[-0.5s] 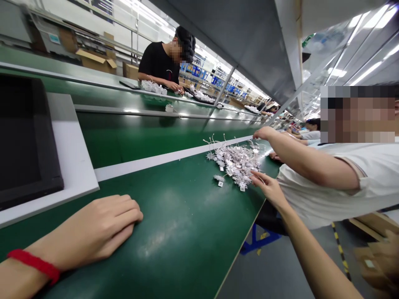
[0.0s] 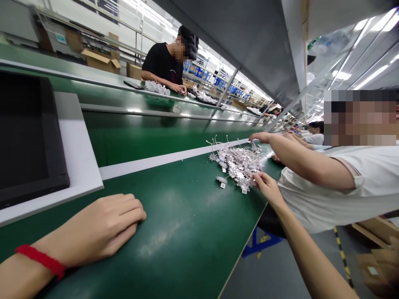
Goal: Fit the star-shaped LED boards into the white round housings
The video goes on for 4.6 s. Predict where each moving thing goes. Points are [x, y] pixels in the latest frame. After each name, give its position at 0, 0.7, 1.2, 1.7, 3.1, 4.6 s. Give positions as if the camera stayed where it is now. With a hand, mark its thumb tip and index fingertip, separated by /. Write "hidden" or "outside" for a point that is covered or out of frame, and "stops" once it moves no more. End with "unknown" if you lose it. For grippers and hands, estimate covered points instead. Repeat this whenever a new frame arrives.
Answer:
bunch of star-shaped LED boards: [246, 179] [244, 182] [244, 182] hidden [240, 193] [213, 161]
right hand: [248, 175]/[248, 175] [242, 184]/[243, 185] [245, 173]/[243, 175] unknown

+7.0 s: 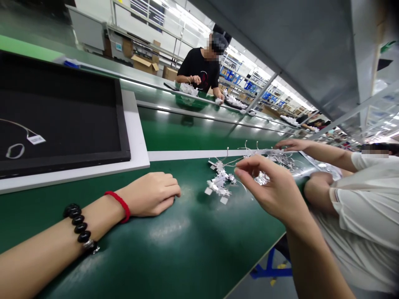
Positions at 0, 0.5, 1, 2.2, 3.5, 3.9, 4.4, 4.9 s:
star-shaped LED board with wire: hidden [193, 191] [194, 191] [194, 191] [179, 192] hidden hidden hidden
star-shaped LED board with wire: hidden [214, 188] [215, 187] [197, 177] [194, 179] stops
star-shaped LED board with wire: hidden hidden hidden hidden [231, 178] [212, 206] stops
star-shaped LED board with wire: hidden hidden hidden hidden hidden [222, 169] [229, 173] [219, 189]
left hand: [173, 193]/[178, 198] [185, 197]/[184, 188] [184, 197]/[179, 196] [189, 205]/[197, 176] [181, 190]/[194, 182] [183, 190]/[193, 184] stops
right hand: [238, 169]/[236, 171] [203, 162]/[197, 158] [217, 185]/[215, 189] [219, 166]/[217, 172] [234, 181]/[236, 174] [235, 167]/[231, 171] [249, 156]/[243, 167] [243, 160]/[234, 163]

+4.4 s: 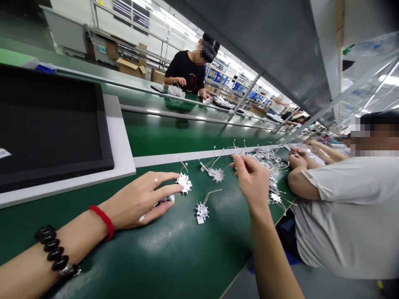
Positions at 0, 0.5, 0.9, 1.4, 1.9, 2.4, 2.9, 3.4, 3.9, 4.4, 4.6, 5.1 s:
star-shaped LED board with wire: [202, 211] [202, 211] [202, 211] [202, 211] [202, 211] [202, 211] [196, 209] [194, 200] stops
star-shaped LED board with wire: [217, 174] [207, 192] stops
star-shaped LED board with wire: hidden [212, 172] [212, 172] [219, 190] stops
star-shaped LED board with wire: [204, 167] [204, 167] [204, 167] [204, 167] [204, 167] [201, 182] stops
left hand: [170, 198]/[182, 190] [170, 198]/[181, 191] [170, 197]/[182, 190] [170, 197]/[182, 191] [170, 198]/[181, 192] [170, 198]/[183, 190] [169, 196]/[182, 183] [169, 196]/[183, 185] [169, 196]/[181, 188] [169, 197]/[180, 190] [169, 197]/[180, 189] [167, 210]/[179, 187]
right hand: [234, 156]/[230, 167] [229, 161]/[222, 164] [220, 155]/[218, 158] [234, 159]/[224, 161] [214, 155]/[205, 154] [203, 185]/[200, 187] [204, 194]/[211, 218] [187, 183]/[179, 188] [191, 183]/[182, 186] [187, 192]/[177, 196] [191, 189]/[177, 191] [211, 175]/[199, 168]

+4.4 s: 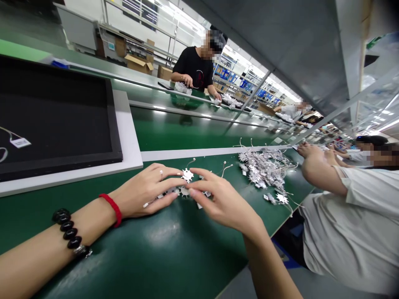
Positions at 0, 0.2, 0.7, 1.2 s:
left hand: [175, 190]/[186, 184] [175, 190]/[186, 184] [173, 202]/[186, 181] [168, 169]/[171, 162]
right hand: [192, 186]/[183, 190] [196, 184]/[183, 185] [217, 170]/[205, 163] [226, 157]/[214, 156]

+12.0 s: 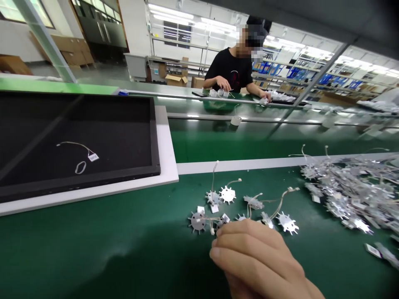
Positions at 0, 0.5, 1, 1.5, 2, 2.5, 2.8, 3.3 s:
white round housing with wire: [236, 120] [236, 120] [236, 120] [213, 118] [205, 118] [194, 114] [173, 111] [186, 141]
right hand: [224, 253]/[210, 257] [238, 256]/[215, 261] [246, 144]/[233, 145] [206, 125]/[207, 121] [197, 117]/[199, 114] [186, 114]/[188, 111] [190, 107]/[169, 102] [219, 154]/[182, 116]

